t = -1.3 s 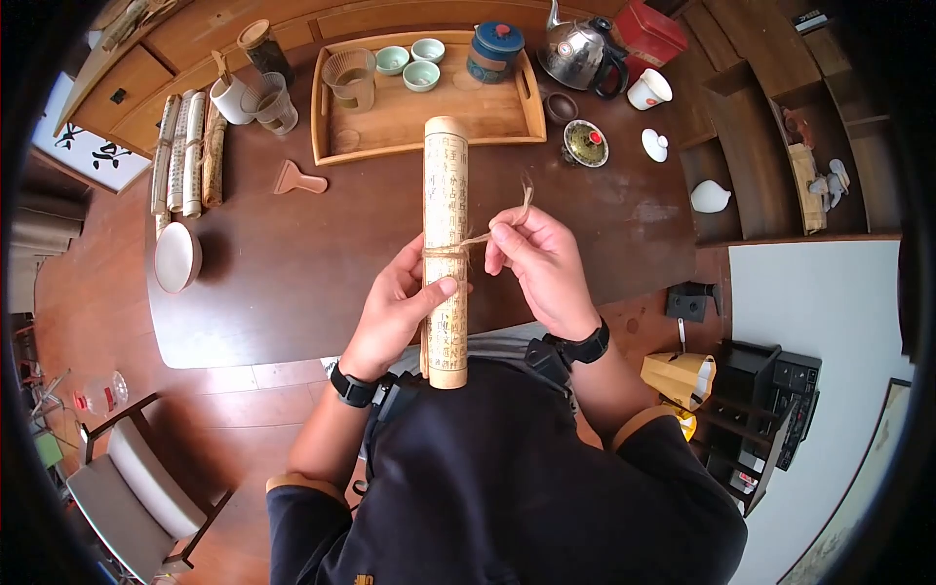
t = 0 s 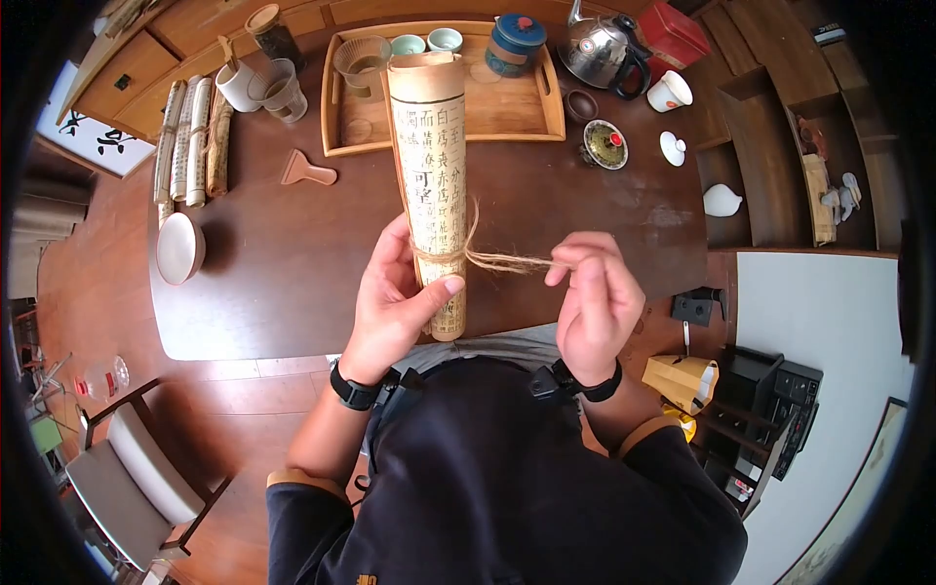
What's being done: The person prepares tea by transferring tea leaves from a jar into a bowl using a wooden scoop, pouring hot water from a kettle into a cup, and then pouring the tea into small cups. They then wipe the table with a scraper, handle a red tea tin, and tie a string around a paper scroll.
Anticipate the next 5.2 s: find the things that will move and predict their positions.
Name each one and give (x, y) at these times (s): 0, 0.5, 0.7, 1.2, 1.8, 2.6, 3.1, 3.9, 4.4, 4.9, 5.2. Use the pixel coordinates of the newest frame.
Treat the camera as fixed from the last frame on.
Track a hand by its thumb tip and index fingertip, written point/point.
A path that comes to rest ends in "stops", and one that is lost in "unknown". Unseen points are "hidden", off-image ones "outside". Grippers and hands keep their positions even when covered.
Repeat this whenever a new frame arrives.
rolled paper scroll with calligraphy: (436, 205) (436, 198) (438, 198) (437, 208) (445, 214) (436, 226) (435, 226) (447, 229) (441, 227) stops
left hand: (459, 280)/(430, 208) (459, 270)/(428, 200) (462, 272)/(429, 202) (462, 270)/(435, 206) (460, 269)/(435, 206) (451, 264)/(431, 210) (448, 262)/(430, 210) (459, 266)/(436, 213) (454, 260)/(430, 210) stops
right hand: (582, 263)/(558, 255) (521, 253)/(522, 236) (480, 265)/(484, 257) (483, 254)/(471, 263) (494, 243)/(483, 258) (504, 257)/(510, 241) (494, 277)/(492, 270) (476, 269)/(481, 265) (478, 271)/(483, 270) (480, 278)/(482, 280) (481, 292)/(482, 293)

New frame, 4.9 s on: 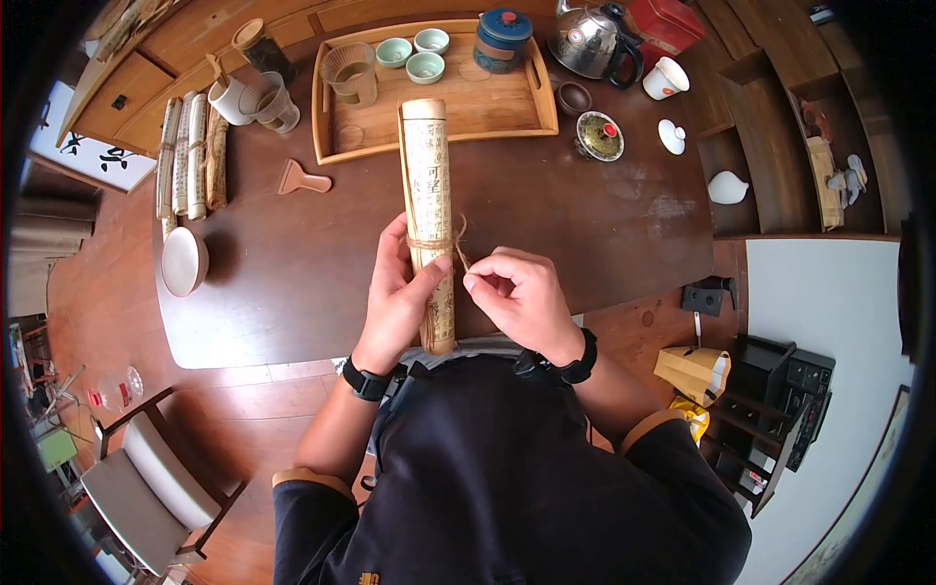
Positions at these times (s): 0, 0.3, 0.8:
right hand: (471, 279)/(474, 280) (472, 293)/(473, 294) (461, 303)/(473, 301)

